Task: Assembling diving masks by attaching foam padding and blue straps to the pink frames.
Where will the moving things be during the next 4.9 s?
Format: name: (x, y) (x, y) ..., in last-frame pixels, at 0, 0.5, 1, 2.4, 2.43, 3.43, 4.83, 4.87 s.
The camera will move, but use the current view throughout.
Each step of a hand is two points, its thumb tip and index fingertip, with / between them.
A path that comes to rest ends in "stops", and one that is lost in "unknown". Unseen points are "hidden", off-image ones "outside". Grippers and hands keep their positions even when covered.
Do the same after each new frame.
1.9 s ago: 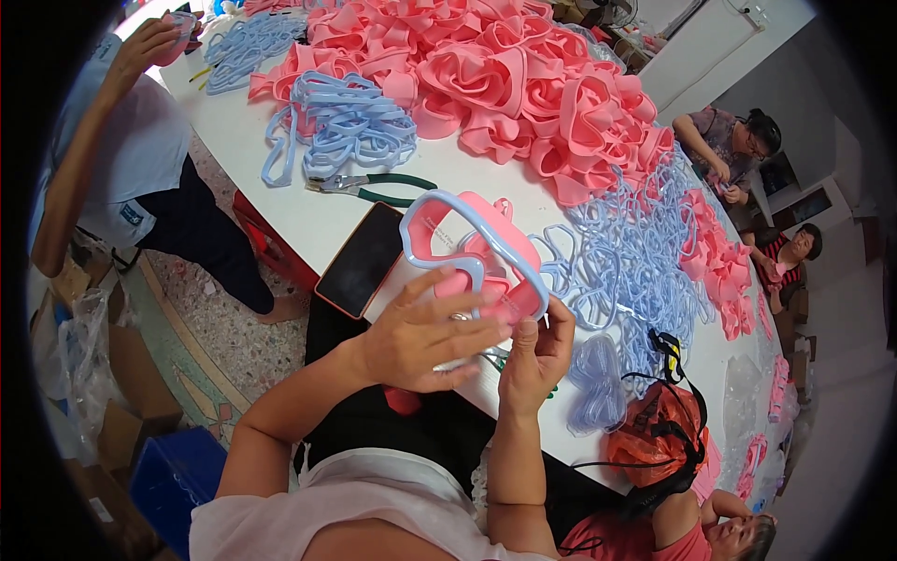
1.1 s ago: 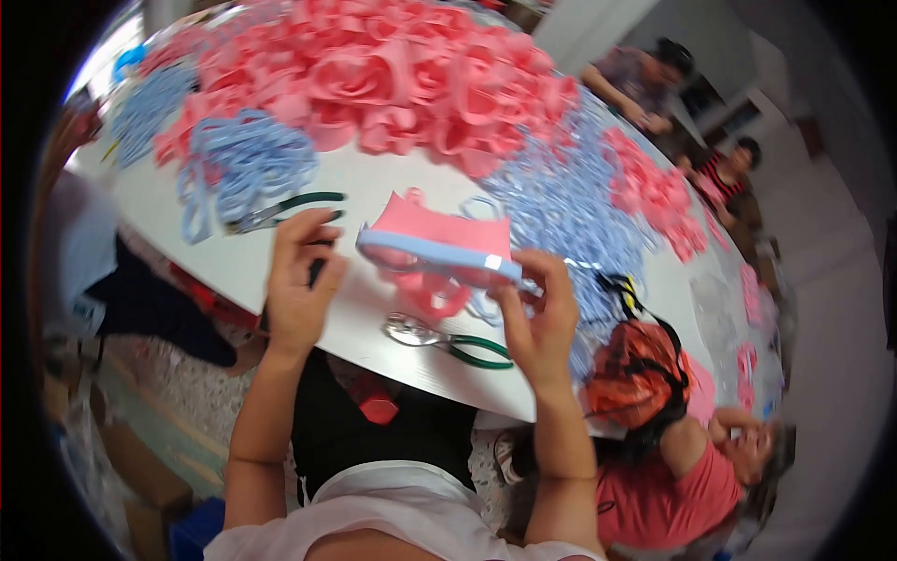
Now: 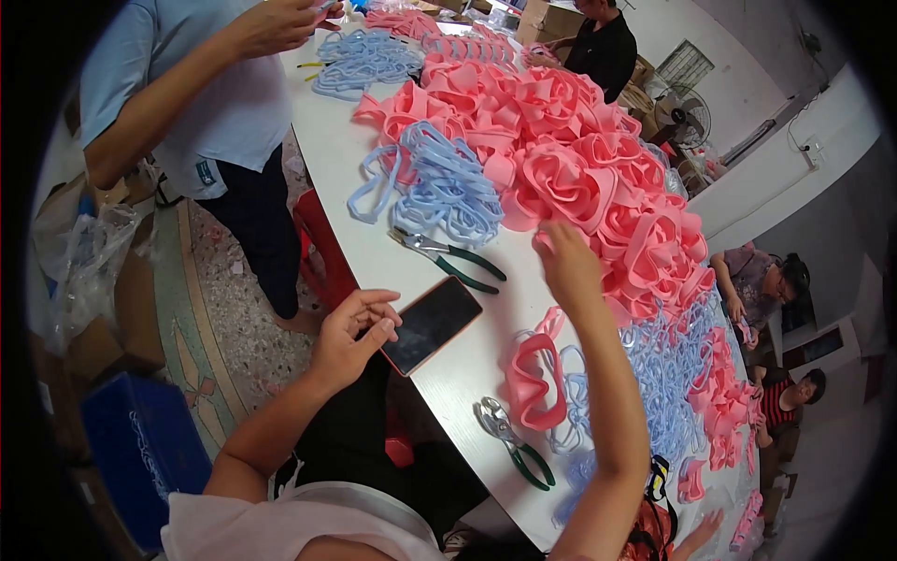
light blue mask frame: hidden (520, 129) (443, 374) (465, 406) (468, 406) (416, 414) (432, 424) (434, 425)
pink silicone mask skirt: (535, 380) (535, 380) hidden (501, 395) (499, 394) (460, 382) (400, 400) (401, 400)
left hand: (388, 323)/(392, 296) (334, 312)/(341, 292) (441, 300)/(476, 324) (478, 358)/(483, 349) (477, 358)/(481, 349) (449, 349)/(446, 345) (422, 380)/(446, 369) (427, 381)/(451, 370)
right hand: (541, 245)/(546, 228) (534, 152)/(539, 148) (505, 363)/(494, 334) (518, 429)/(527, 421) (513, 429)/(522, 419) (536, 450)/(539, 457) (471, 481)/(472, 463) (474, 472)/(476, 455)

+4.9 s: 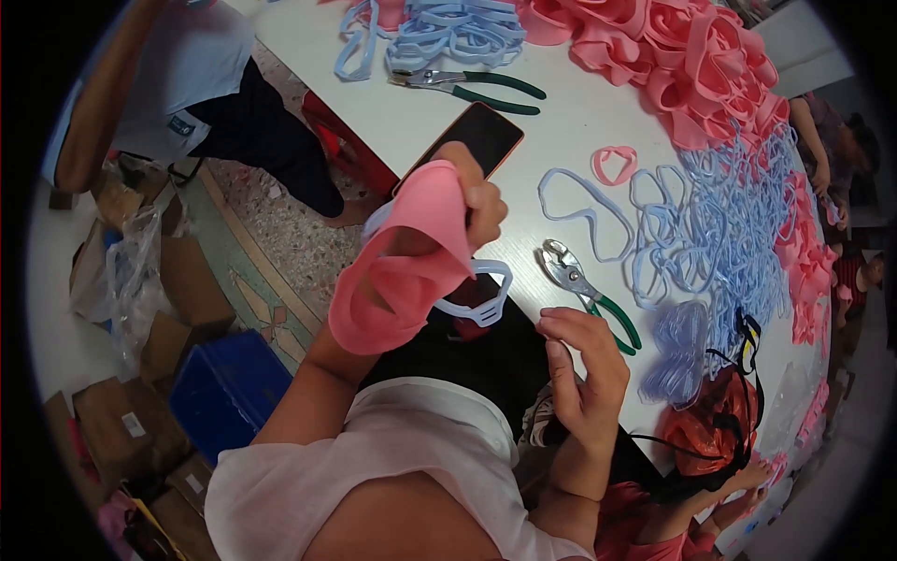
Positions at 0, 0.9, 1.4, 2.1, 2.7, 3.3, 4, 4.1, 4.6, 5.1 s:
light blue mask frame: (460, 288) (429, 214) (435, 212) (471, 241) (505, 255) (544, 255) (557, 264) (562, 263) (576, 272) (572, 287)
pink silicone mask skirt: (404, 259) (451, 256) (531, 226) (543, 195) (571, 248) (563, 252) (560, 266) (560, 266) (572, 266) (568, 279)
thin pink silicone scrap strip: hidden (462, 392) (712, 424) hidden hidden hidden hidden hidden hidden hidden
left hand: (432, 222)/(475, 203) (507, 188)/(503, 167) (494, 133)/(497, 126) (512, 142)/(513, 149) (543, 176)/(547, 166) (526, 212)/(525, 184) (510, 252)/(520, 202) (518, 245)/(522, 192) (539, 241)/(549, 202) (544, 252)/(564, 223)
right hand: (541, 342)/(540, 319) (467, 405)/(471, 412) (726, 461)/(728, 448) (572, 281)/(619, 236) (562, 299)/(599, 291) (556, 284)/(591, 255) (593, 288)/(601, 255) (596, 282)/(604, 258) (603, 288)/(626, 257) (602, 304)/(619, 262)

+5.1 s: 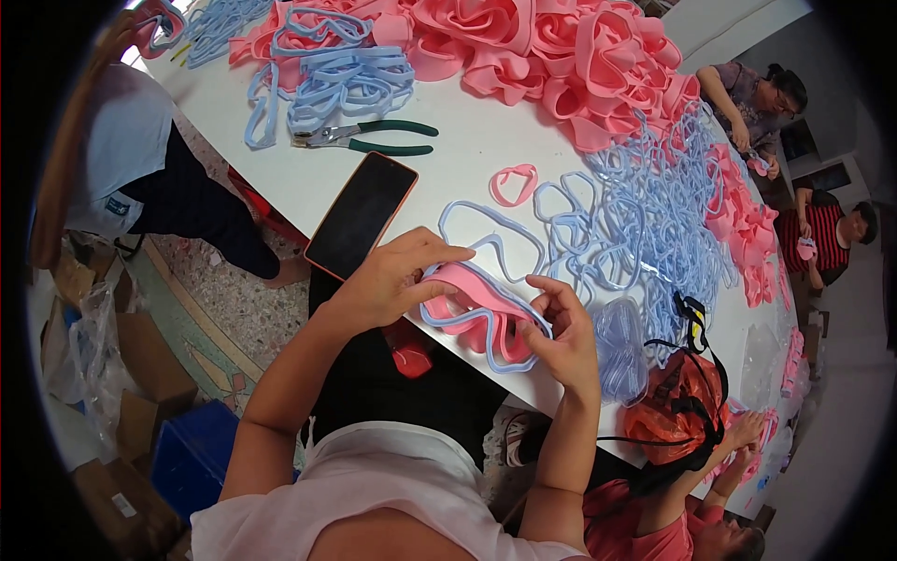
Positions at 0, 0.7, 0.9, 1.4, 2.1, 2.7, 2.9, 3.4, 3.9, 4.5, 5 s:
light blue mask frame: (485, 316) (493, 316) (501, 315) (495, 324) (493, 325) (493, 314) (502, 318) (518, 325) (516, 324) (522, 336) (518, 329)
pink silicone mask skirt: (479, 309) (491, 316) (494, 316) (491, 323) (491, 325) (491, 318) (498, 322) (511, 328) (512, 328) (518, 341) (517, 336)
left hand: (449, 288)/(464, 256) (454, 269)/(463, 258) (448, 264)/(459, 252) (441, 268)/(453, 255) (444, 274)/(456, 258) (445, 269)/(456, 254) (453, 274)/(464, 259) (469, 286)/(481, 270) (469, 275)/(479, 261) (473, 288)/(485, 271) (457, 287)/(474, 272)
right hand: (519, 325)/(529, 281) (535, 319)/(540, 312) (557, 331)/(551, 307) (540, 371)/(538, 311) (537, 343)/(517, 320) (463, 359)/(479, 307) (463, 345)/(483, 306) (488, 327)/(495, 303) (472, 347)/(491, 297) (510, 371)/(515, 303) (498, 387)/(505, 300)

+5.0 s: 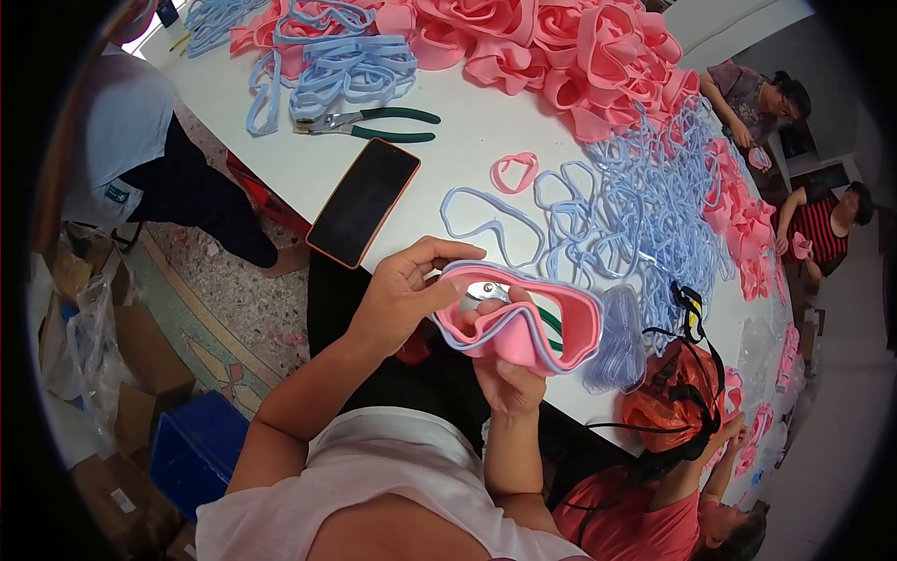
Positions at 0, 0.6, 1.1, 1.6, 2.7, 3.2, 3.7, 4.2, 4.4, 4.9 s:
light blue mask frame: (519, 313) (514, 316) (494, 318) (503, 311) (496, 303) (486, 298) (507, 320) (504, 317) (501, 320) (495, 351)
pink silicone mask skirt: (517, 320) (514, 323) (493, 325) (502, 315) (496, 308) (487, 304) (510, 324) (507, 319) (503, 324) (493, 360)
clear mask lens: hidden hidden hidden hidden (612, 335) (610, 340) (495, 324) (493, 321) (492, 323) (493, 345)
left hand: (459, 271)/(475, 257) (467, 377)/(462, 347) (462, 296)/(478, 274) (475, 334)/(492, 262) (477, 348)/(463, 271) (472, 341)/(470, 265) (498, 369)/(491, 276) (497, 372)/(486, 286) (496, 374)/(481, 309) (467, 389)/(481, 337)
right hand: (499, 370)/(506, 284) (539, 356)/(508, 288) (513, 374)/(483, 300) (562, 303)/(570, 277) (627, 343)/(645, 335) (635, 342)/(646, 336) (540, 353)/(537, 313) (534, 345)/(527, 302) (530, 343)/(524, 304) (510, 357)/(515, 322)

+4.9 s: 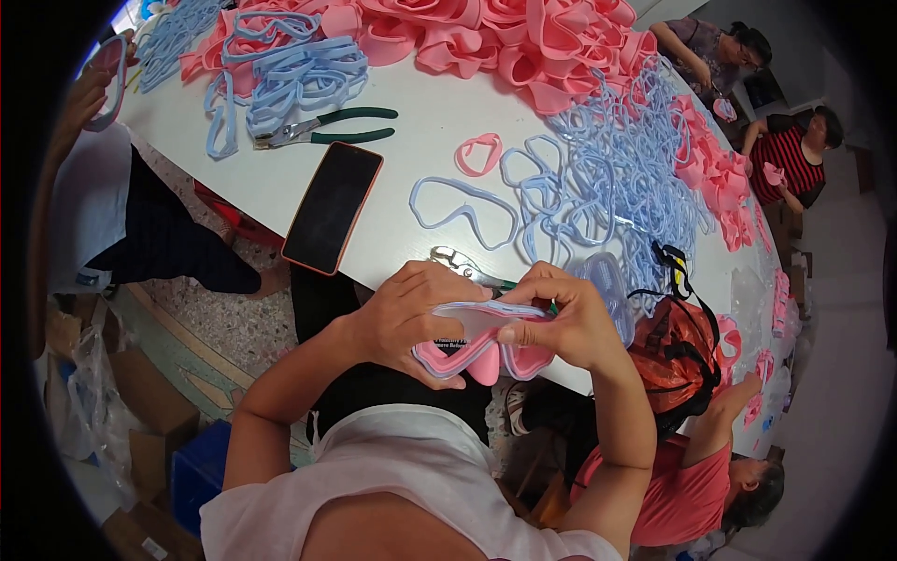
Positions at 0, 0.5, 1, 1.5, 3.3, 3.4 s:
light blue mask frame: (484, 337) (483, 292) (472, 308) (454, 300) (450, 292) (451, 292)
pink silicone mask skirt: (484, 346) (480, 299) (469, 315) (452, 308) (448, 298) (449, 298)
clear mask lens: (481, 331) (489, 288) (479, 303) (464, 296) (459, 285) (459, 285)
left hand: (463, 378)/(467, 326) (460, 294)/(473, 259) (475, 322)/(475, 306) (454, 301)/(469, 291) (436, 298)/(438, 279) (437, 298)/(438, 281)
right hand: (499, 340)/(499, 305) (503, 289)/(509, 278) (501, 302)/(504, 290) (480, 299)/(484, 283) (477, 294)/(484, 276) (475, 293)/(484, 276)

